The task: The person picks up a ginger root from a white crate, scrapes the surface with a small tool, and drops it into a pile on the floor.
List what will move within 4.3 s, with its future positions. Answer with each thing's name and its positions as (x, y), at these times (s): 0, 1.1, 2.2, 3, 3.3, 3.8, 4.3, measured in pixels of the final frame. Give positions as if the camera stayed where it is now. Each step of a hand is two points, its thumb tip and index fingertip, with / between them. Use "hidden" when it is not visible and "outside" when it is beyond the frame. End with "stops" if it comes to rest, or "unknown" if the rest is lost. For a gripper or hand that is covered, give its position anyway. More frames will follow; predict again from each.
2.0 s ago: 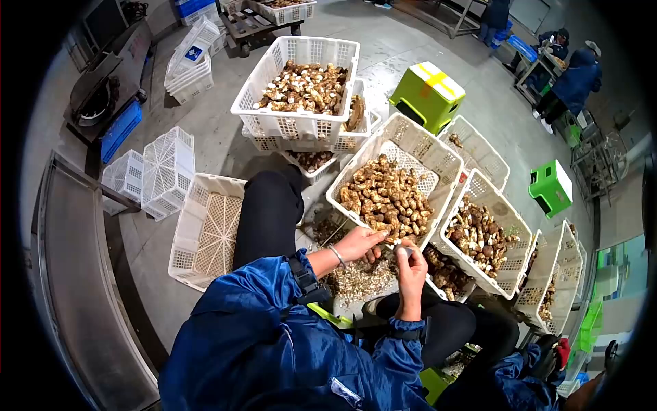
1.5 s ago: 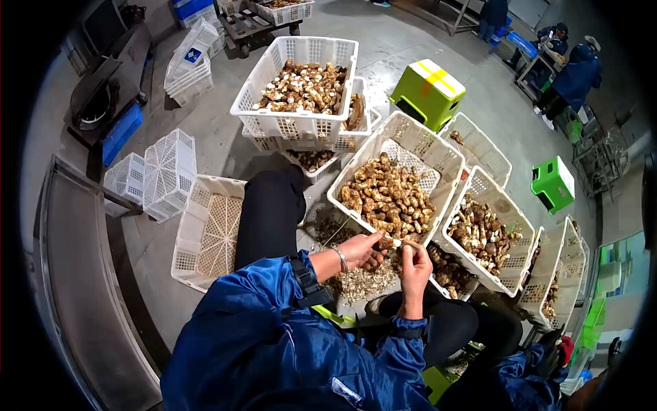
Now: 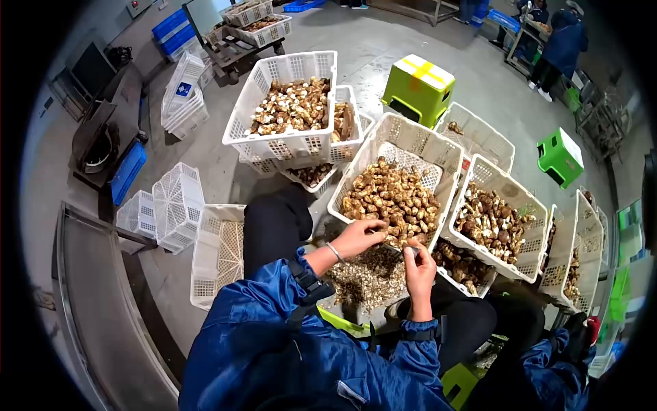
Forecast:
left hand: (383, 235)/(386, 225) (386, 244)/(386, 230) (387, 243)/(388, 237) (385, 239)/(391, 246) (393, 245)/(389, 231) (390, 249)/(389, 230) (382, 233)/(387, 240)

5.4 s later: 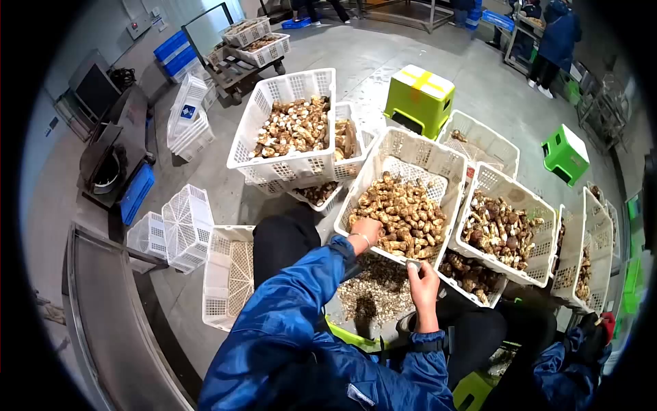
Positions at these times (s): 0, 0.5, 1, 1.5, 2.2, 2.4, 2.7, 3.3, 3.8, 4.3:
small metal scraping knife: (413, 263) (412, 261) (410, 267) (413, 263) (406, 265) (412, 262) (422, 266) (426, 270) (432, 272) (441, 277)
brown ginger-like root: (374, 226) (401, 251) (399, 259) (403, 258) (395, 257) (403, 259) (407, 265) (411, 264) (412, 265) (418, 267)
left hand: (376, 233)/(378, 228) (396, 255)/(400, 238) (396, 269)/(397, 248) (398, 263)/(398, 251) (388, 253)/(395, 250) (398, 262)/(401, 258) (403, 266)/(404, 262) (406, 260)/(409, 259) (408, 260)/(411, 258) (416, 269)/(414, 260)
right hand: (410, 265)/(416, 273) (414, 266)/(414, 262) (411, 269)/(412, 263) (414, 266)/(410, 262) (406, 269)/(407, 263) (413, 267)/(414, 264) (425, 269)/(423, 270) (428, 272)/(426, 273) (432, 276)/(433, 268) (444, 280)/(443, 273)

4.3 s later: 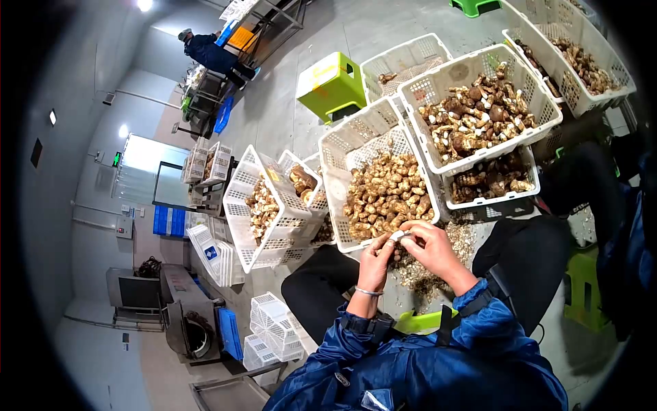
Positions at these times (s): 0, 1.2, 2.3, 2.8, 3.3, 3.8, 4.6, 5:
small metal scraping knife: (403, 237) (403, 231) (404, 231) (401, 234) (412, 228) (413, 225) (414, 222) (418, 221)
brown ginger-like root: (395, 237) (393, 235) (399, 234) (393, 233) (397, 230) (406, 225) (404, 225) (240, 215)
left hand: (390, 242)/(390, 234) (390, 237)/(392, 231) (392, 238)/(397, 237) (381, 232)/(392, 242) (388, 228)/(401, 229) (392, 225)/(407, 229) (392, 222)/(406, 231) (251, 222)/(265, 209)
right hand: (406, 238)/(406, 231) (406, 234)/(405, 228) (406, 231)/(405, 229) (403, 237)/(402, 228) (415, 229)/(414, 225) (423, 217)/(422, 220) (416, 222)/(415, 220) (417, 222)/(419, 227)

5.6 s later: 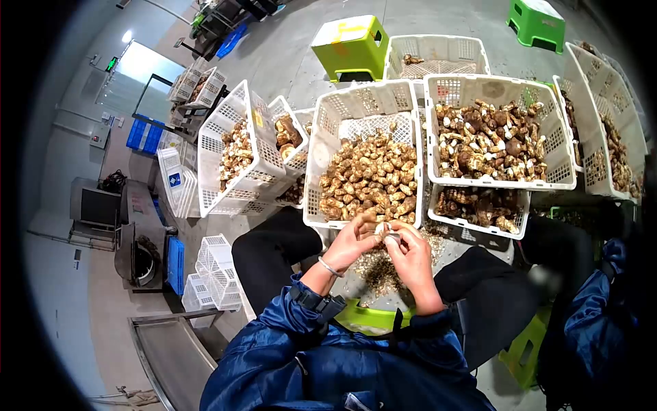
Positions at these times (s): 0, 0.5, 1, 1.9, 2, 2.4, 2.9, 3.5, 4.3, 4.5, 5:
small metal scraping knife: (389, 237) (384, 240) (380, 242) (369, 250) (362, 252) (363, 250) (362, 248) (357, 248) (364, 244) (372, 245) (357, 261)
brown ginger-like root: (381, 229) (375, 234) (368, 240) (354, 251) (351, 250) (352, 246) (353, 245) (351, 246) (352, 244) (259, 193) hidden
left hand: (380, 237)/(378, 213) (372, 244)/(372, 233) (368, 250)/(360, 231) (352, 259)/(340, 238) (351, 259)/(340, 237) (345, 254)/(346, 247) (342, 248)/(352, 241) (344, 249)/(353, 243) (343, 242)/(356, 246) (249, 197)/(260, 189) (384, 216)/(378, 209)
right hand: (389, 239)/(389, 236) (387, 243)/(386, 239) (383, 245)/(380, 237) (370, 254)/(368, 249) (366, 254)/(364, 249) (363, 255)/(362, 249) (365, 250)/(361, 245) (361, 252)/(357, 247) (368, 245)/(366, 247) (371, 249)/(371, 251) (357, 266)/(361, 259)

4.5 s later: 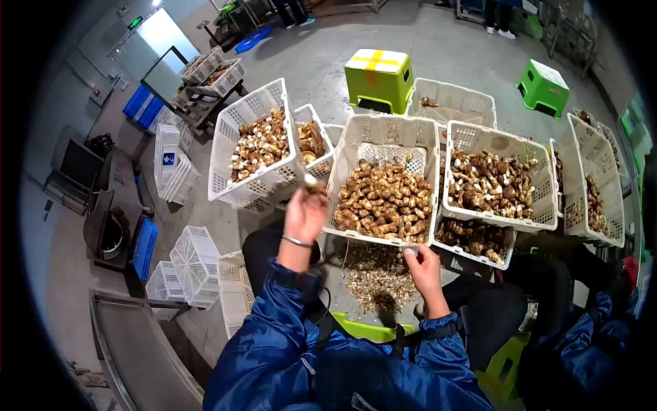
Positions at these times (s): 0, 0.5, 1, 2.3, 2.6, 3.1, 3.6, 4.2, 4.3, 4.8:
small metal scraping knife: (408, 249) (385, 264) (400, 246) (405, 245) stops
brown ginger-like root: hidden (394, 220) (385, 228) (398, 241) stops
left hand: (299, 184)/(314, 180) (403, 231)/(397, 225) (380, 225)/(384, 221) (393, 241)/(395, 237) (394, 241)/(397, 238) (388, 238)/(393, 231) (396, 248)/(394, 236) (397, 246)/(398, 237) (394, 243)/(398, 237) (390, 240)/(396, 238)
right hand: (407, 251)/(404, 254) (386, 268)/(387, 263) (400, 251)/(400, 247) (405, 251)/(407, 246) (411, 248)/(411, 243) (410, 251)/(412, 241) (412, 247)/(413, 242) stops

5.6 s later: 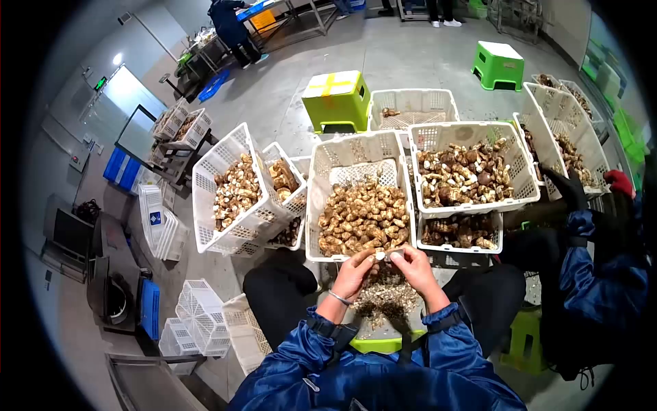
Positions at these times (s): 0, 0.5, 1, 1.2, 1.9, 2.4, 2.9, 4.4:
brown ginger-like root: (378, 255) (379, 256) (377, 257) (377, 257) (376, 256) (375, 255) (263, 199) hidden
left hand: (372, 256)/(376, 251) (370, 256)/(375, 252) (368, 252)/(375, 256) (369, 254)/(376, 256) (369, 255)/(374, 255) (372, 257)/(374, 256) (261, 200)/(265, 197) (373, 265)/(373, 255)
right hand: (392, 256)/(388, 253) (391, 256)/(387, 254) (389, 260)/(387, 256) (388, 259)/(386, 256) (385, 263)/(386, 258) (389, 258)/(386, 254) (399, 249)/(403, 256) (392, 256)/(389, 253)

